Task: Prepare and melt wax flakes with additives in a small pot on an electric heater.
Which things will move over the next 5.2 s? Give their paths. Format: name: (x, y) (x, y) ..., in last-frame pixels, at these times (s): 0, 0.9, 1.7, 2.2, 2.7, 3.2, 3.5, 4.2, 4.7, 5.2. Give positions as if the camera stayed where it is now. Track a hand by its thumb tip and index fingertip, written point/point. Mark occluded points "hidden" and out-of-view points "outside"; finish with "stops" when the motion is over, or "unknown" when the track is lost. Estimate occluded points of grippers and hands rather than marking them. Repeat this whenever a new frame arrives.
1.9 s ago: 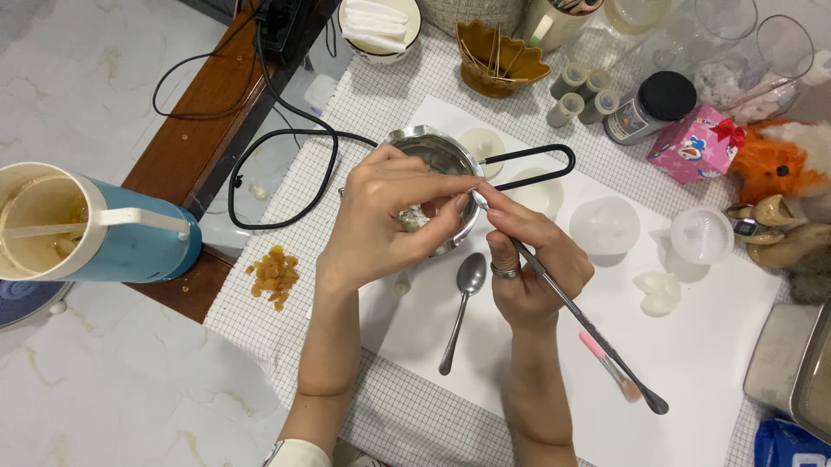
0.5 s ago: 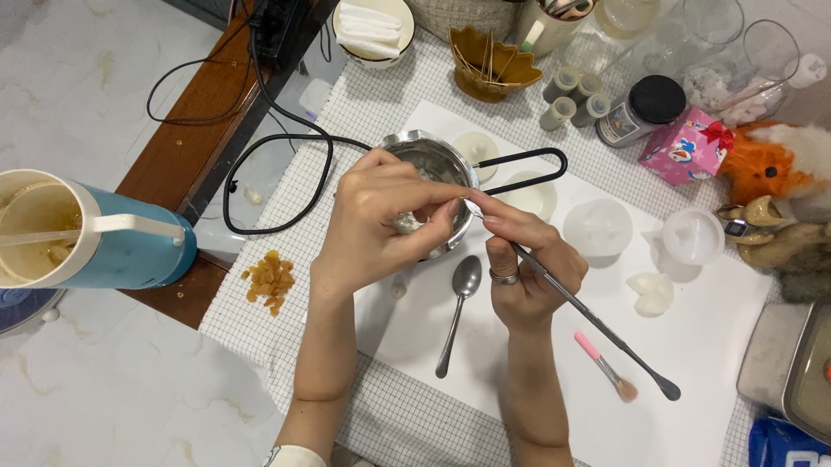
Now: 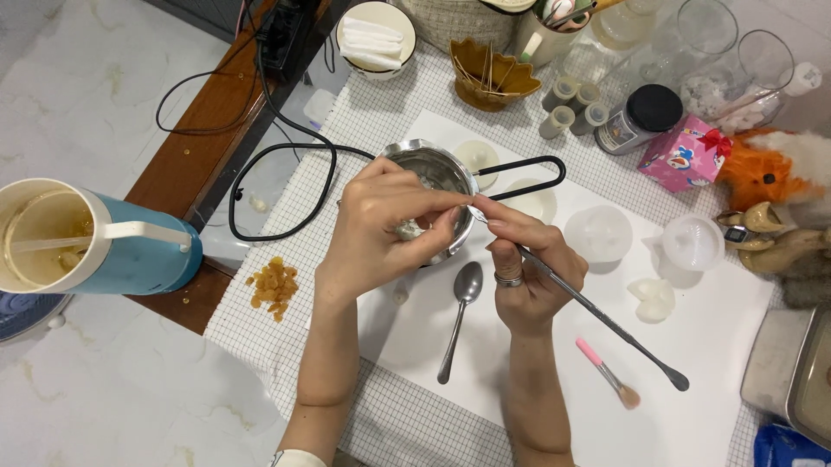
long metal stirring spatula: (578, 297) (577, 291) (620, 303) (615, 303) (573, 323) (580, 335) (569, 331) (574, 327) (573, 317) (564, 309)
small handful of amber pieces: hidden hidden hidden hidden hidden hidden hidden (257, 276) (246, 288) (241, 294)
left hand: (458, 210)/(473, 202) (451, 207)/(465, 205) (416, 191)/(418, 199) (420, 202)/(428, 218) (390, 201)/(408, 187) (290, 285)/(232, 272) (294, 277)/(251, 277) (263, 272)/(255, 273) (264, 285)/(256, 284) (258, 292)/(256, 288)
right hand: (501, 244)/(494, 230) (504, 237)/(496, 226) (564, 236)/(557, 221) (557, 235)/(545, 223) (510, 237)/(495, 229) (517, 237)/(500, 232) (509, 240)/(496, 235) (516, 236)/(500, 229) (523, 231)/(500, 219) (517, 226)/(496, 215)

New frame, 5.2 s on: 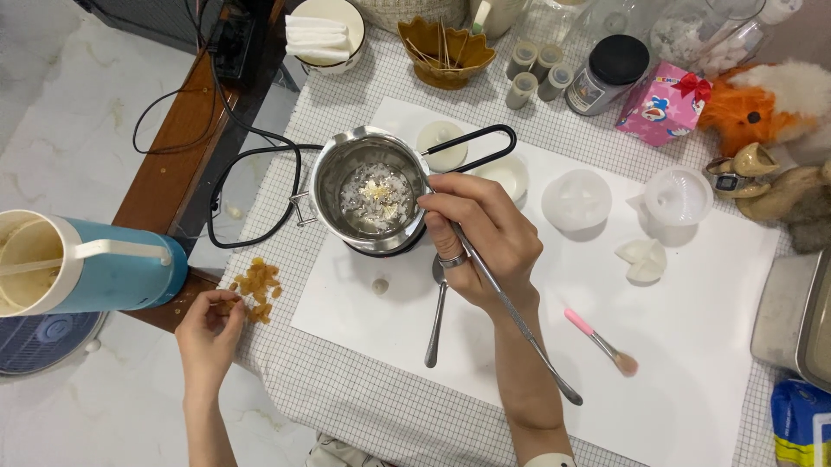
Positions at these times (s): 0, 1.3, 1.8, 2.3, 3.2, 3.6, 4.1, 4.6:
long metal stirring spatula: (500, 293) (499, 262) (517, 253) (558, 216) (481, 216) (410, 222) (419, 195) (420, 190)
small handful of amber pieces: (223, 307) (325, 341) hidden hidden hidden hidden hidden hidden
left hand: (241, 304)/(238, 300) (305, 325)/(340, 306) unknown
right hand: (439, 211)/(423, 203) (440, 186)/(431, 180) (462, 170)/(449, 169) (476, 176)/(471, 202) (459, 189)/(430, 214) (400, 213)/(393, 219) (421, 190)/(412, 199) (421, 189)/(410, 189)

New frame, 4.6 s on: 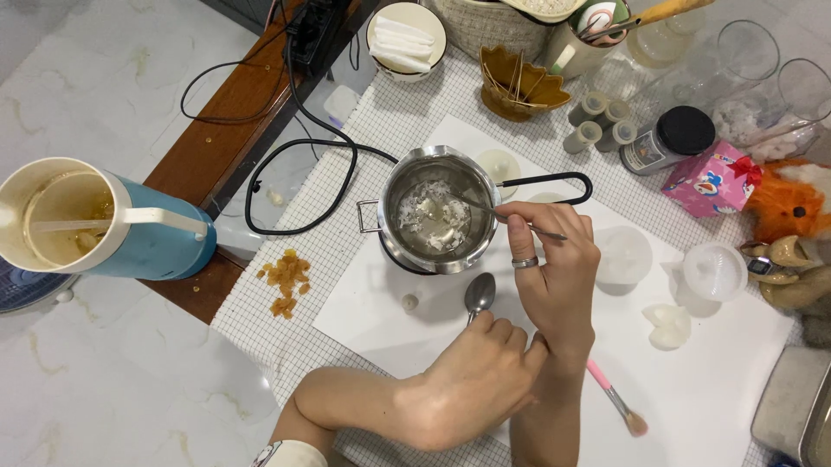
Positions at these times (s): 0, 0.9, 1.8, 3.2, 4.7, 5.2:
long metal stirring spatula: (512, 218) (516, 240) (499, 245) (493, 210) (504, 217) (498, 228)
left hand: (531, 399)/(524, 354) (532, 403)/(518, 366) (530, 405)/(517, 366) (524, 377)/(519, 362) (532, 402)/(520, 359) (532, 405)/(530, 357)
right hand: (514, 218)/(498, 214) (521, 228)/(512, 240) (505, 237)/(492, 244) (503, 219)/(489, 213) (508, 220)/(495, 217) (514, 227)/(500, 228)

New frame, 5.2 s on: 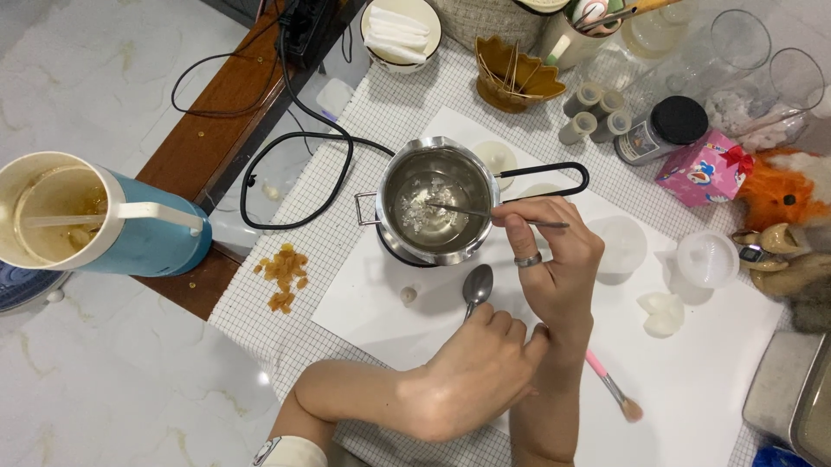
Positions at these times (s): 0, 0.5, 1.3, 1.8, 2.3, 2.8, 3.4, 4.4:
long metal stirring spatula: (496, 215) (480, 220) (501, 202) (513, 209) (517, 210) (512, 208) (526, 203) (519, 233)
left hand: (530, 391)/(528, 344) (530, 387)/(515, 350) (525, 378)/(517, 350) (528, 391)/(528, 339) (530, 390)/(529, 340) (529, 385)/(522, 351) (529, 387)/(532, 336) (539, 395)/(526, 365)
right hand: (512, 214)/(497, 215) (487, 221)/(477, 221) (514, 209)/(500, 204) (526, 211)/(514, 211) (529, 210)/(515, 208) (519, 209)/(506, 208) (547, 206)/(532, 206) (528, 232)/(518, 237)

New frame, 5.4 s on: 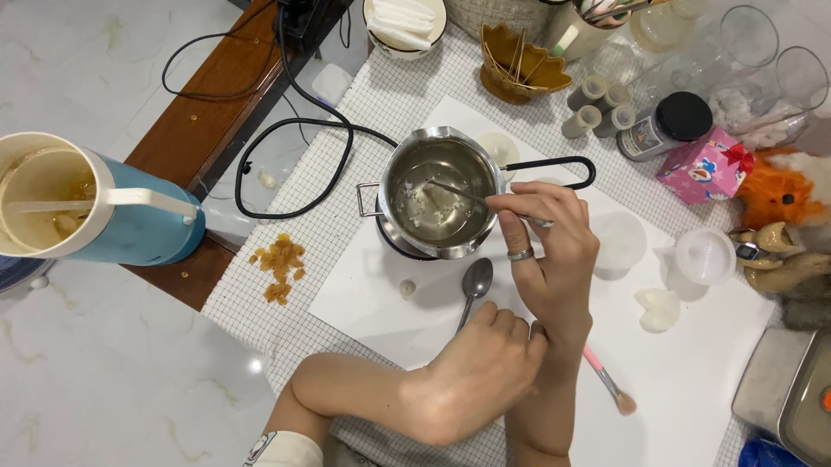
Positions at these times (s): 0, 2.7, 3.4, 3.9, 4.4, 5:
long metal stirring spatula: (490, 204) (473, 214) (472, 214) (497, 194) (503, 199) (502, 200)
left hand: (528, 380)/(516, 354) (395, 400)/(403, 401) unknown
right hand: (505, 210)/(491, 205) (488, 219)/(474, 214) (485, 220)/(471, 215) (511, 202)/(497, 196) (509, 205)/(495, 198) (516, 210)/(502, 203)

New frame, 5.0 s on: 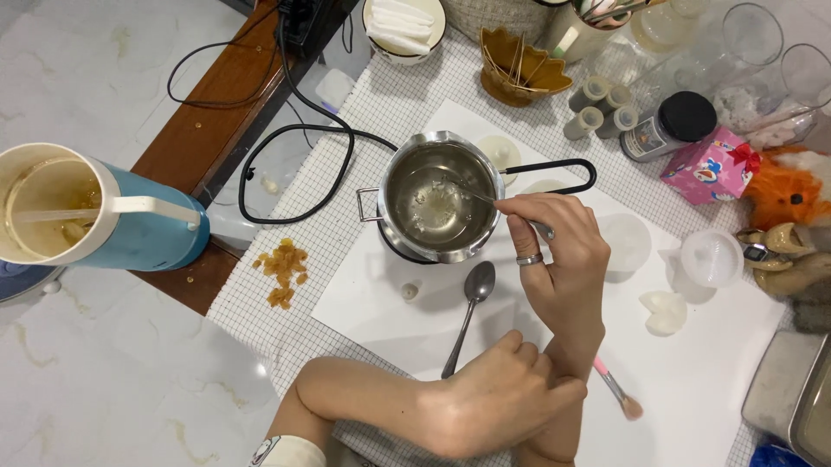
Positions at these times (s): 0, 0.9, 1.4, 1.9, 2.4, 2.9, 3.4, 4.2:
long metal stirring spatula: (500, 206) (488, 211) (480, 215) (531, 210) (510, 214) (512, 210) (492, 220) (487, 200)
right hand: (514, 216)/(500, 209) (507, 217)/(492, 214) (499, 217)/(487, 218) (542, 207)/(530, 214) (531, 210)/(517, 213) (524, 206)/(512, 210) (511, 217)/(498, 221) (506, 207)/(494, 204)

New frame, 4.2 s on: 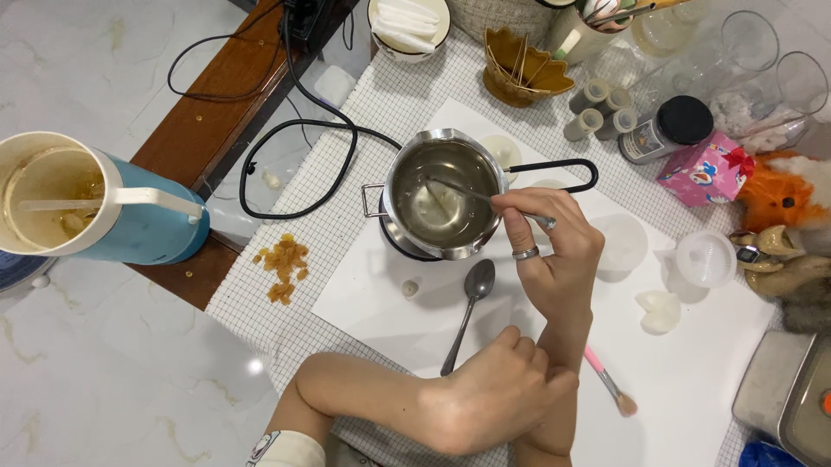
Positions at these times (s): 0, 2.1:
long metal stirring spatula: (491, 200) (493, 248)
left hand: (535, 385)/(538, 381) outside

